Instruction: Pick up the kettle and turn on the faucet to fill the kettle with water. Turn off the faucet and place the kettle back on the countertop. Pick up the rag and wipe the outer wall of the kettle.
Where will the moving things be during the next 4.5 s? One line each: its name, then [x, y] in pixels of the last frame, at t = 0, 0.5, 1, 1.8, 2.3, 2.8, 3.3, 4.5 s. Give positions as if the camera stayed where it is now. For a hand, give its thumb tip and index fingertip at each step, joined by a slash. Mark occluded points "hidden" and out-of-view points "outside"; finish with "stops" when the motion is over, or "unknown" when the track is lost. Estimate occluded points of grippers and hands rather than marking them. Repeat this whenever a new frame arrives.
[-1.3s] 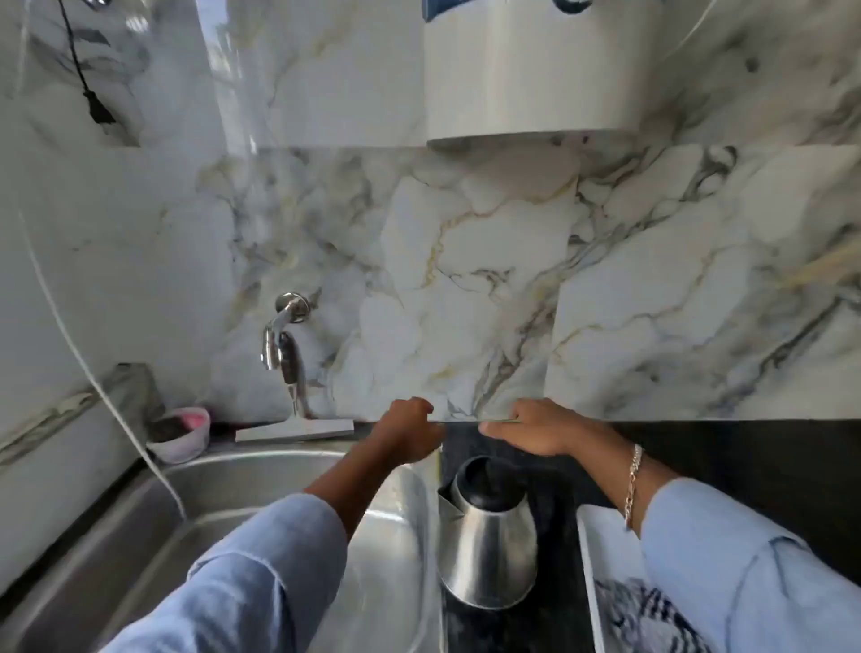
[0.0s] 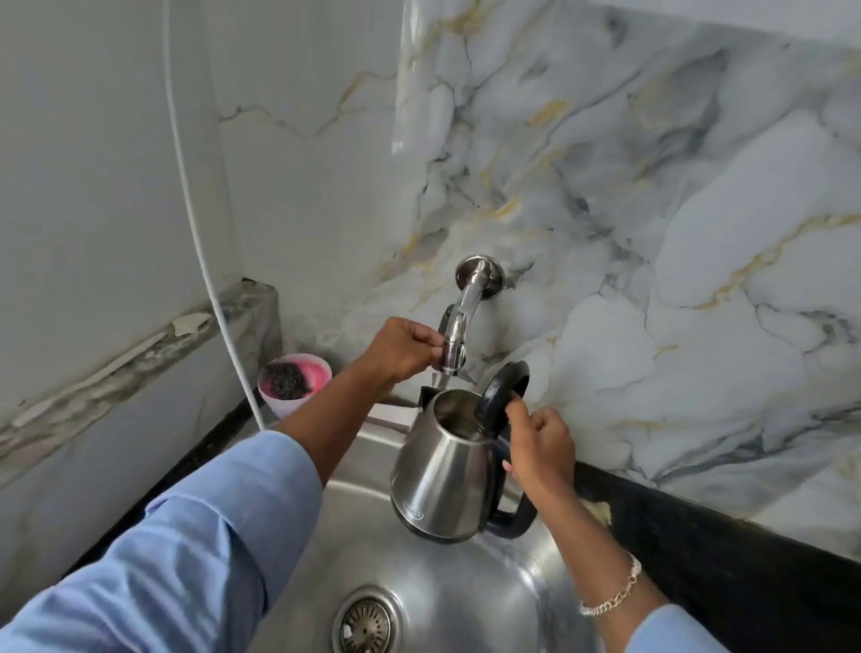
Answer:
steel kettle with black lid and handle: [451, 464] [454, 449] [495, 516] outside outside outside outside outside
left hand: [432, 358]/[444, 356] [435, 359]/[450, 360] [476, 374]/[442, 361] outside outside outside outside outside
right hand: [508, 397]/[520, 432] [516, 388]/[521, 421] [573, 443]/[599, 499] outside outside outside outside outside

